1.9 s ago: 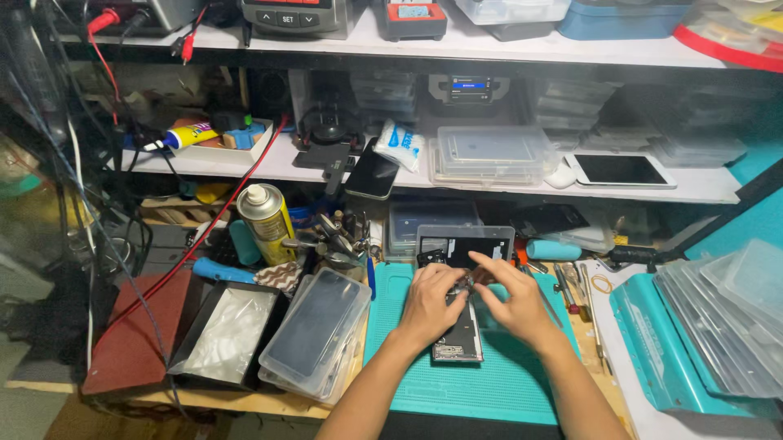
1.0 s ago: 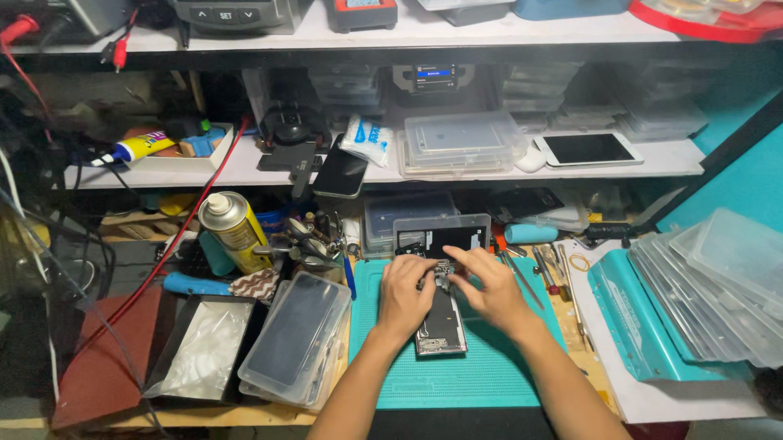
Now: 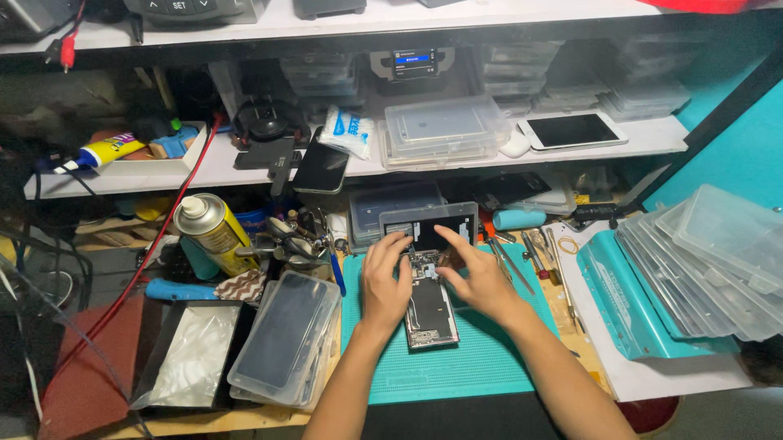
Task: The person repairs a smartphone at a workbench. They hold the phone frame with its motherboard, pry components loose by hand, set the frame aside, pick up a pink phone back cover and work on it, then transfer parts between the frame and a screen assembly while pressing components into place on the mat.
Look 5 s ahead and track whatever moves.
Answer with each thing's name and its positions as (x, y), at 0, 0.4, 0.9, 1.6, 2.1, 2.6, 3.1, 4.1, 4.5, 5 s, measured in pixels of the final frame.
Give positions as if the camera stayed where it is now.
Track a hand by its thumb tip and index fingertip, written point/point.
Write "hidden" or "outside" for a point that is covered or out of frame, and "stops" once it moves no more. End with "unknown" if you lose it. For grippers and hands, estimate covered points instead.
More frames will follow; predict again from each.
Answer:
slim metal precision screwdriver: hidden (478, 225) (454, 240) (447, 249) hidden hidden hidden hidden hidden hidden
left hand: (405, 258)/(408, 238) (396, 247)/(399, 232) (427, 272)/(431, 250) (428, 272)/(433, 250) (428, 272)/(433, 249) (430, 269)/(429, 252) (439, 267)/(438, 253) stops
right hand: (440, 272)/(439, 226) (469, 241)/(469, 232) (445, 252)/(451, 229) (439, 261)/(441, 225) (431, 259)/(434, 226) (434, 258)/(430, 230) (442, 254)/(437, 227) (443, 252)/(444, 220) stops

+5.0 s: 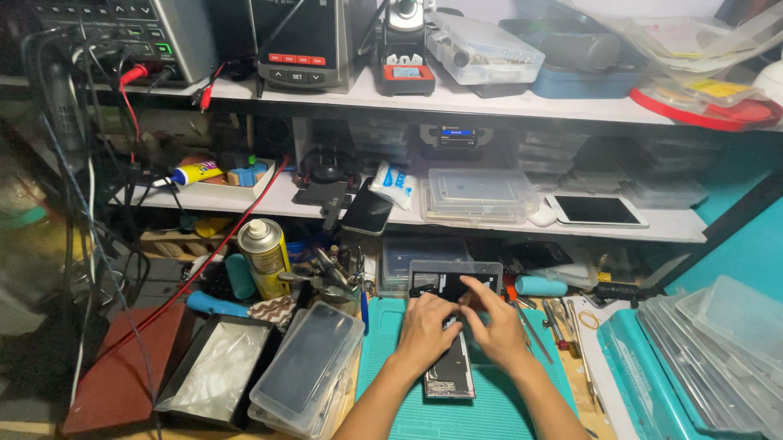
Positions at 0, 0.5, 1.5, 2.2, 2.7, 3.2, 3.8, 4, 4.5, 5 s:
left hand: (460, 326)/(458, 311) (454, 318)/(455, 308) (451, 311)/(450, 305) (451, 311)/(452, 304) (449, 310)/(450, 305) (449, 313)/(449, 307) (450, 312)/(450, 307) (450, 312)/(450, 307) (447, 313)/(448, 307) (439, 311)/(445, 300)

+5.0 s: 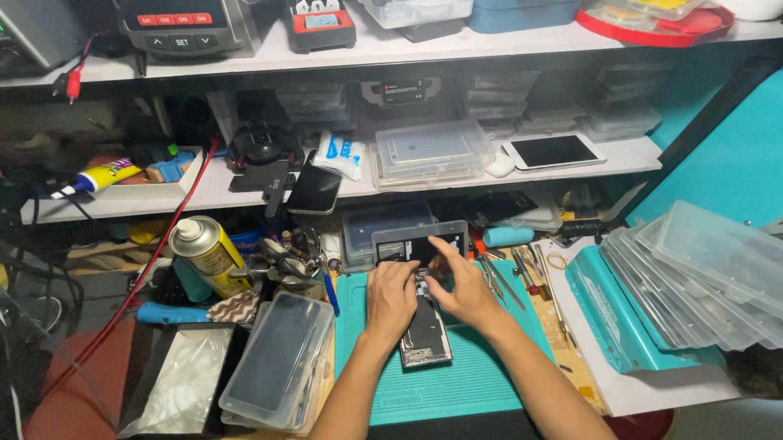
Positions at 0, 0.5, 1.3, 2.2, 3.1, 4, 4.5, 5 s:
opened smartphone frame: (423, 326) (426, 326) (427, 326) (422, 331) (425, 324) (426, 341) (427, 344) (412, 354)
slim metal precision screwdriver: hidden hidden hidden (432, 265) (445, 253) (427, 278) (437, 275) (416, 284)
left hand: (413, 275)/(418, 263) (417, 277)/(422, 265) (422, 280)/(426, 266) (414, 280)/(420, 266) (403, 286)/(401, 259) (422, 310)/(412, 265) (423, 310)/(417, 268) (409, 297)/(408, 273)
right hand: (430, 280)/(432, 237) (432, 278)/(436, 237) (432, 279)/(438, 236) (428, 281)/(428, 238) (440, 266)/(441, 251) (427, 290)/(426, 255) (430, 283)/(431, 254) (424, 280)/(420, 268)

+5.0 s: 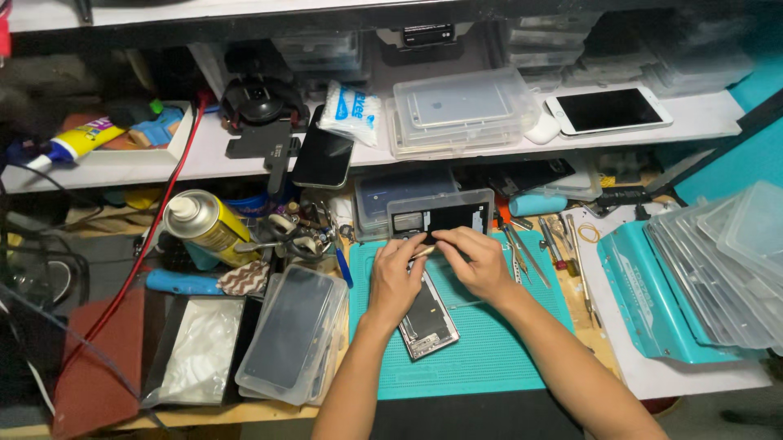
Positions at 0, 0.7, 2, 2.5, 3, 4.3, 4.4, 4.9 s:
opened smartphone frame: (425, 315) (421, 300) (434, 289) (435, 292) (436, 290) (450, 291) stops
slim metal precision screwdriver: (432, 248) (475, 221) (494, 199) (505, 227) hidden (456, 228) (451, 234) hidden
black phone camera module: (409, 236) (409, 236) (464, 197) (480, 245) (488, 256) hidden hidden hidden
left hand: (424, 258)/(423, 234) (434, 289)/(388, 233) (438, 261)/(413, 224) (431, 237)/(423, 218) (429, 236)/(423, 221) (457, 271)/(440, 227) (453, 269)/(437, 224) (450, 270)/(437, 225)
right hand: (441, 244)/(436, 231) (479, 219)/(478, 212) (479, 198)/(486, 195) (494, 237)/(500, 237) (482, 267)/(490, 256) (452, 248)/(459, 203) (448, 249)/(452, 204) (445, 250)/(445, 209)

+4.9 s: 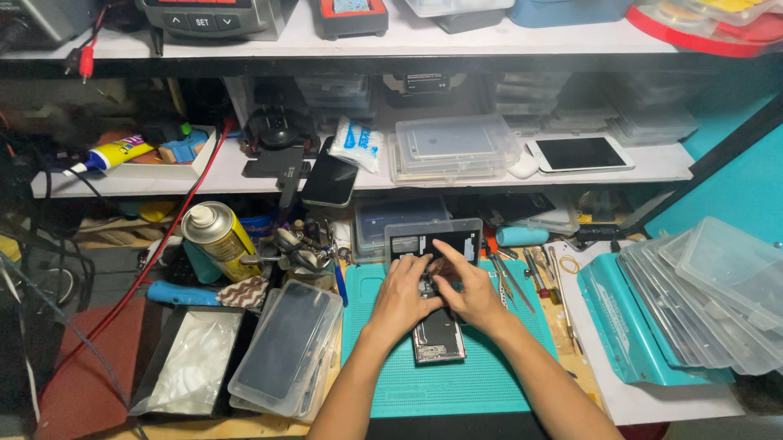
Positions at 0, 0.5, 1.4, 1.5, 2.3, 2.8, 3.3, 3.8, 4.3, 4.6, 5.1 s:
left hand: (440, 300)/(429, 256) (437, 299)/(429, 257) (431, 284)/(425, 269) (431, 287)/(423, 273) (425, 281)/(420, 275) (424, 288)/(406, 269) (429, 291)/(409, 258) (426, 290)/(413, 269) (423, 290)/(413, 268) (420, 284)/(413, 267) (419, 284)/(413, 266)
right hand: (436, 280)/(437, 240) (433, 279)/(434, 239) (430, 269)/(427, 244) (429, 267)/(431, 243) (428, 271)/(421, 241) (422, 273)/(420, 241) stops

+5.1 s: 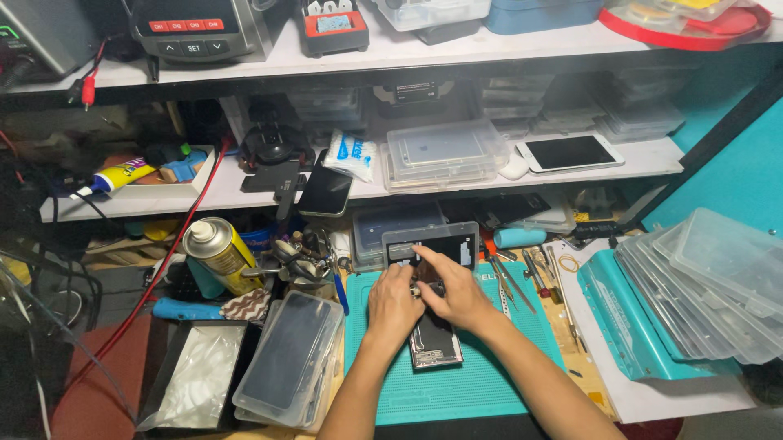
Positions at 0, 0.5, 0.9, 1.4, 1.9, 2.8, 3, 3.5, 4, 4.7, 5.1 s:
left hand: (422, 291)/(414, 273) (425, 294)/(415, 275) (423, 294)/(413, 276) (399, 259)/(394, 257) (403, 262)/(399, 261) (408, 265)/(402, 264) (407, 266)/(403, 264) (407, 268)/(403, 266) (410, 270)/(406, 266) (409, 268)/(402, 264) (412, 272)/(399, 264)
right hand: (422, 282)/(416, 243) (422, 281)/(416, 242) (425, 279)/(421, 240) (427, 279)/(423, 240) (429, 281)/(428, 239) (423, 283)/(422, 242) (424, 283)/(422, 242) (422, 281)/(421, 242) (422, 282)/(419, 242) (440, 273)/(445, 235) (457, 259)/(457, 256)

